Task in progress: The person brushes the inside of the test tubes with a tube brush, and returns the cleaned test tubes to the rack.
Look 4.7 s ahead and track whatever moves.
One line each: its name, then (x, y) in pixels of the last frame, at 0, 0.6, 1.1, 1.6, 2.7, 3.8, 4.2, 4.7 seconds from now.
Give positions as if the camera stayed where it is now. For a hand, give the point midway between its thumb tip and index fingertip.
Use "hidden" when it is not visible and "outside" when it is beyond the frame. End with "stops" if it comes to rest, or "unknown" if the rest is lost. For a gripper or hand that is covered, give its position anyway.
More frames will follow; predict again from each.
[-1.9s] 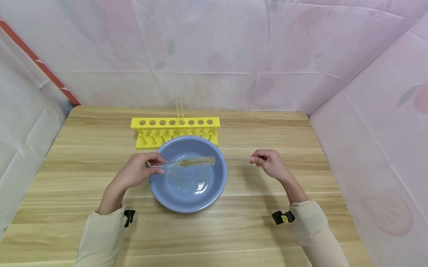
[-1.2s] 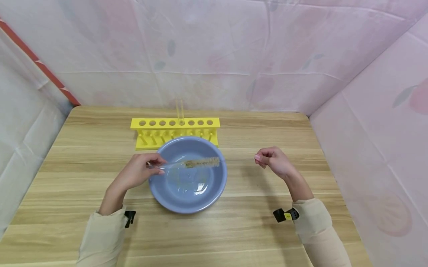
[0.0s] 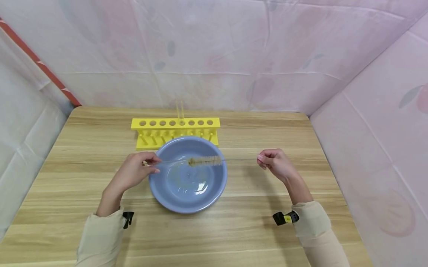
wire-handled test tube brush: (221, 160) (211, 159) (189, 158) (182, 159) (183, 159) (193, 159) (196, 159) (199, 159)
left hand: (164, 170) (169, 168) (183, 164) (187, 163) (184, 165) (180, 165) stops
right hand: (266, 161) (255, 159) (228, 159) (221, 162) (223, 159) (233, 157) (239, 160) (244, 157)

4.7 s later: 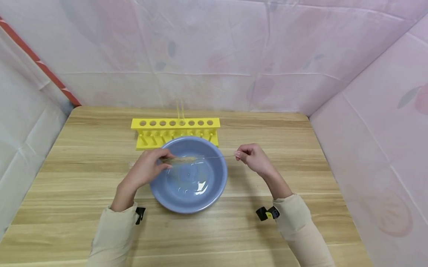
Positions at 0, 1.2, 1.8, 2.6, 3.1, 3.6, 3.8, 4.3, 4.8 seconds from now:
wire-handled test tube brush: (199, 159) (202, 160) (200, 160) (204, 159) (212, 158) (218, 160) (219, 158) (222, 158) (224, 160)
left hand: (178, 166) (176, 167) (176, 167) (176, 166) (173, 168) (173, 168) (173, 168) stops
right hand: (244, 157) (247, 160) (246, 163) (250, 159) (258, 158) (265, 160) (266, 158) (271, 160) (271, 162)

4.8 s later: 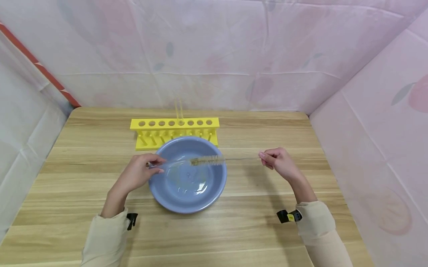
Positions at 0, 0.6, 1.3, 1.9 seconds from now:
wire-handled test tube brush: (223, 159) (224, 157) (211, 159) (195, 155)
right hand: (271, 161) (269, 159) (255, 160) (236, 156)

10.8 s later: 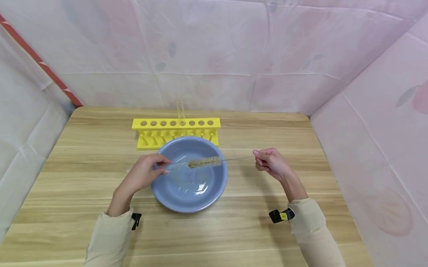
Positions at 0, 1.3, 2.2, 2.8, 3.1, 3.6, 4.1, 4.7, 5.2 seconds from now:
clear glass test tube: (167, 165) (177, 165) (176, 163) (175, 162) (174, 162) (171, 163) (169, 163) stops
wire-handled test tube brush: (221, 161) (187, 165) (184, 162) (184, 160) (186, 160) (191, 160) (196, 160) (203, 159) (211, 160)
left hand: (174, 170) (190, 171) (186, 168) (184, 166) (184, 166) (179, 167) (177, 167) (172, 169) (173, 170)
right hand: (266, 159) (226, 166) (224, 164) (226, 160) (228, 160) (233, 161) (241, 158) (251, 157) (260, 158)

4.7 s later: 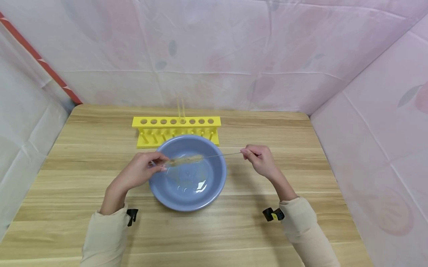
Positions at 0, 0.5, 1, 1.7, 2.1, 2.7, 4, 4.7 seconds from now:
clear glass test tube: (169, 164) (169, 165) (169, 164) (167, 164) (166, 163) (135, 136) (134, 106) (137, 116)
wire-handled test tube brush: (203, 158) (211, 159) (220, 157) (224, 158) (225, 156) (233, 154) (223, 166) (223, 166)
left hand: (172, 168) (173, 169) (174, 169) (175, 169) (169, 168) (140, 140) (141, 107) (144, 115)
right hand: (252, 156) (261, 157) (269, 156) (273, 157) (275, 157) (281, 159) (267, 166) (266, 166)

